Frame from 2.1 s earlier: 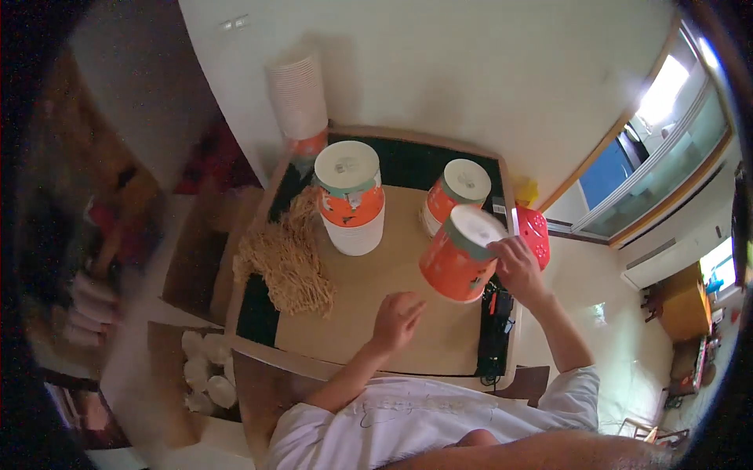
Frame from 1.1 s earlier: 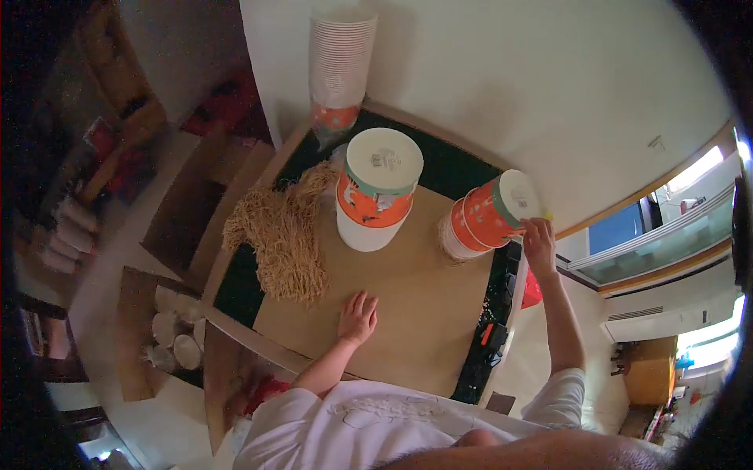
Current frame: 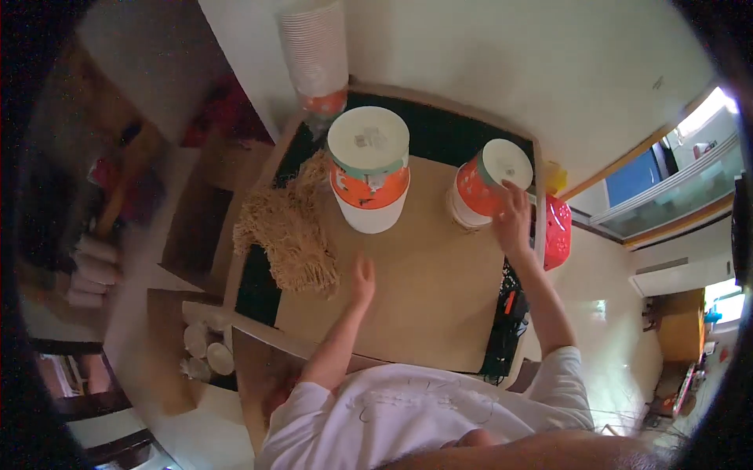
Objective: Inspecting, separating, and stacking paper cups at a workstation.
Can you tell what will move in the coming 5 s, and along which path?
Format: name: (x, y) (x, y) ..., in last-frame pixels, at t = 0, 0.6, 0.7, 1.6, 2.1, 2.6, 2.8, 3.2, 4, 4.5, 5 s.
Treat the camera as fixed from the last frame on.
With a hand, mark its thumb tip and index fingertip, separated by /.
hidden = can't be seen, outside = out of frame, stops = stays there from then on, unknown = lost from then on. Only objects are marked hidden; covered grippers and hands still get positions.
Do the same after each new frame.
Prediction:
orange and green paper cup: (368, 156) (366, 156) (362, 156) (408, 271) (429, 298) stops
piece of brown twine: hidden hidden hidden hidden (333, 258) (360, 298) (373, 317) (406, 362) (414, 347) (416, 342) (413, 338)
left hand: (370, 261)/(364, 249) (323, 187)/(325, 189) (322, 186)/(324, 189) (327, 244)/(327, 241) (346, 267)/(340, 267) (360, 330)/(362, 332) (399, 372)/(401, 369) (398, 356)/(399, 356) (408, 347)/(408, 346) (411, 338)/(409, 348) (409, 335)/(407, 346)
right hand: (501, 208)/(500, 189) (409, 187)/(408, 191) (408, 187)/(406, 192) (456, 286)/(455, 279) (455, 330)/(451, 323) (440, 354)/(435, 351) (407, 363)/(402, 353) (416, 371)/(416, 363) (425, 352)/(425, 347) (424, 348)/(425, 345) (421, 345)/(421, 342)

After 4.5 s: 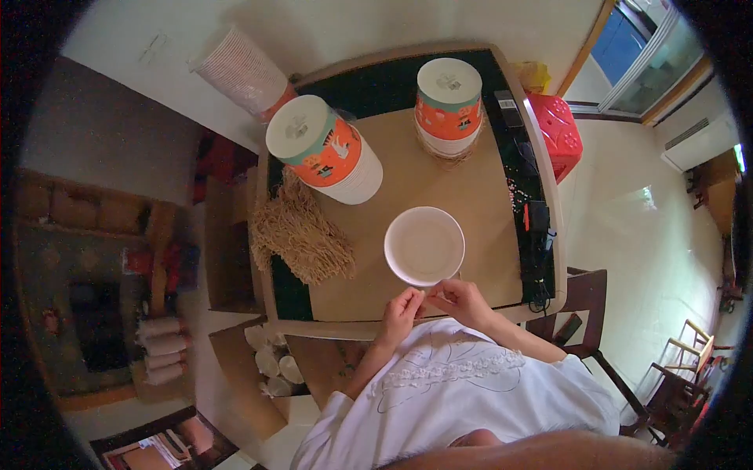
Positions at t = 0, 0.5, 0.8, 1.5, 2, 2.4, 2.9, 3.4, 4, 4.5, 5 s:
piece of brown twine: (425, 296) (419, 293) (420, 293) (422, 292) (439, 296) (444, 298) (445, 298) (446, 298) (445, 298) (446, 298) (424, 305)
left hand: (420, 294)/(423, 305) (417, 291)/(420, 303) (416, 292)/(419, 300) (418, 295)/(418, 296) (405, 289)/(403, 287) (402, 288)/(397, 286) (404, 285)/(398, 283) (404, 287)/(399, 284) (406, 288)/(401, 284) (401, 287)/(397, 289) (397, 278)/(398, 278)
right hand: (433, 300)/(434, 297) (427, 298)/(428, 295) (428, 295)/(430, 295) (430, 296)/(432, 293) (418, 280)/(419, 276) (415, 273)/(416, 269) (415, 272)/(416, 267) (416, 275)/(416, 272) (414, 277)/(414, 273) (416, 278)/(412, 271) (395, 253)/(386, 248)

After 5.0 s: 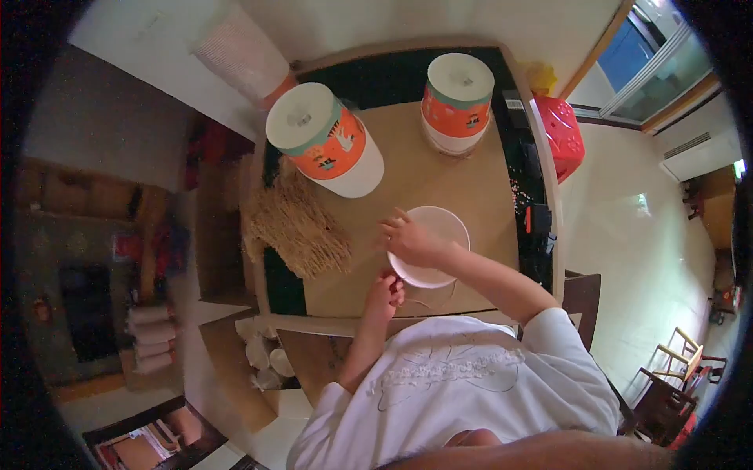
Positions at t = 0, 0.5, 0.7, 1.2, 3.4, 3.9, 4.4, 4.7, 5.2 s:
orange and green paper cup: (429, 247) (446, 285) (454, 288) (453, 290) stops
piece of brown twine: (421, 304) (426, 247) (435, 244) (437, 245) (432, 248) (429, 249) stops
left hand: (394, 276)/(396, 276) (418, 239)/(417, 239) (433, 238)/(432, 239) (438, 247)/(439, 247) (431, 254)/(431, 248) (423, 243)/(427, 245) stops
right hand: (394, 251)/(385, 246) (444, 245)/(444, 244) (441, 247)/(443, 247) (441, 233)/(441, 240) (439, 241)/(440, 241) (435, 245)/(436, 244) (435, 251)/(431, 248) (438, 252)/(433, 248) (432, 249)/(433, 248)

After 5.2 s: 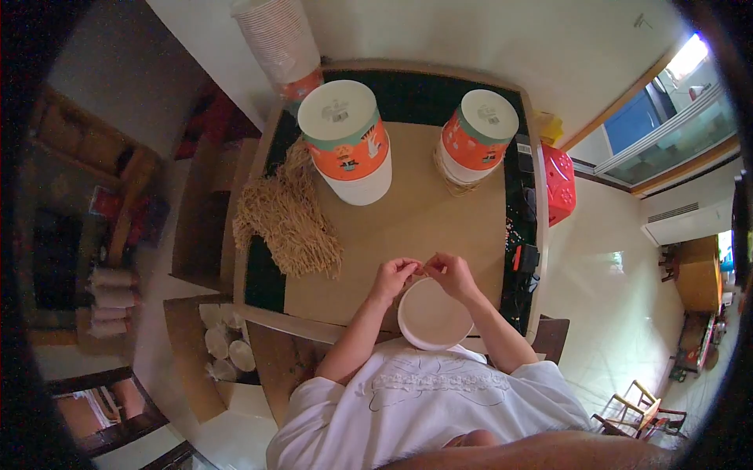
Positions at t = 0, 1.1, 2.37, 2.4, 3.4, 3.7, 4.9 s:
left hand: (415, 266)/(419, 264) (413, 265)/(414, 264) (416, 267)/(417, 268) (415, 266)/(416, 268) (415, 260)/(419, 262) (417, 258)/(418, 259) (425, 249)/(422, 248)

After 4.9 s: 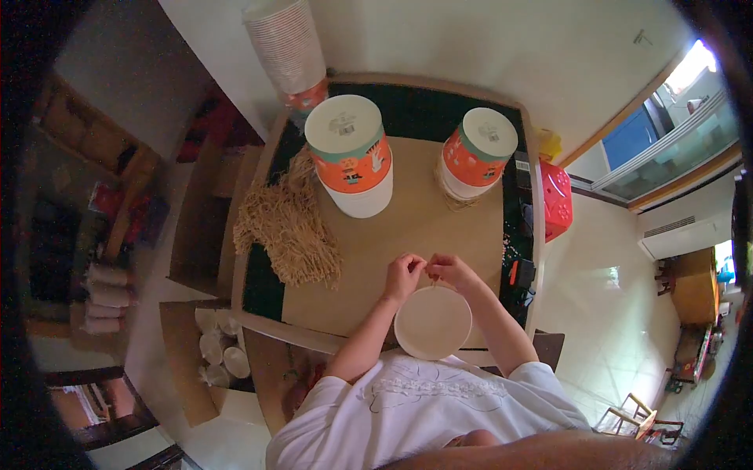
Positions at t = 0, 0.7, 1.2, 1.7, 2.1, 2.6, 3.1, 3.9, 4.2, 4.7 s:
orange and green paper cup: (433, 322) (432, 321) (430, 322) (425, 325) (424, 327) (431, 325) (431, 327) (419, 300) (413, 304) (411, 305)
piece of brown twine: (429, 271) (427, 266) (422, 270) (432, 281) (429, 283) (433, 277) (431, 284) (465, 302) (480, 309) (534, 302)
left hand: (423, 262)/(420, 261) (422, 263)/(422, 261) (409, 256)/(408, 256) (426, 286)/(429, 281) (426, 286)/(426, 283) (427, 278)/(426, 276) (426, 279)/(424, 277) (395, 315)/(387, 310) (378, 309)/(375, 303) (377, 302)/(374, 298)
right hand: (428, 269)/(428, 271) (430, 265)/(428, 270) (433, 280)/(434, 283) (436, 287)/(434, 288) (435, 286)/(433, 291) (436, 279)/(434, 282) (436, 286)/(434, 290) (469, 303)/(465, 307) (524, 283)/(521, 284) (615, 267)/(612, 263)

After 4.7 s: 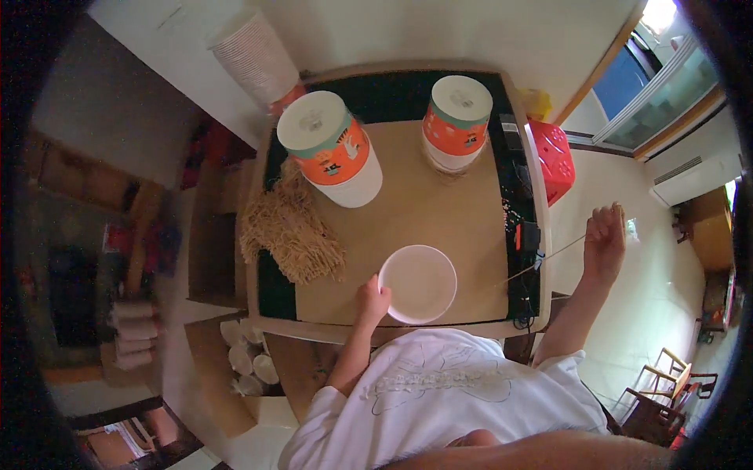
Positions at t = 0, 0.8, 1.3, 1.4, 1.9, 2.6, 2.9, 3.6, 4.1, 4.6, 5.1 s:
orange and green paper cup: (416, 284) (433, 285) (433, 285) (433, 285) (433, 285) (433, 286) (433, 286) (434, 286) (439, 285) stops
piece of brown twine: (535, 263) (411, 255) (417, 268) (415, 267) (414, 263) (409, 267) (409, 268) (410, 269) stops
left hand: (384, 287)/(381, 283) (398, 255)/(401, 248) (412, 271)/(413, 264) (411, 268)/(410, 265) (409, 263)/(405, 272) (401, 259)/(410, 252) (400, 259)/(410, 253) (401, 260)/(410, 253) (399, 268)/(408, 259) stops
right hand: (617, 213)/(612, 209) (415, 261)/(415, 264) (422, 268)/(419, 274) (421, 267)/(420, 271) (417, 268)/(417, 271) (416, 259)/(411, 258) (415, 260)/(411, 258) (417, 259)/(413, 258) (417, 265)/(413, 266) stops

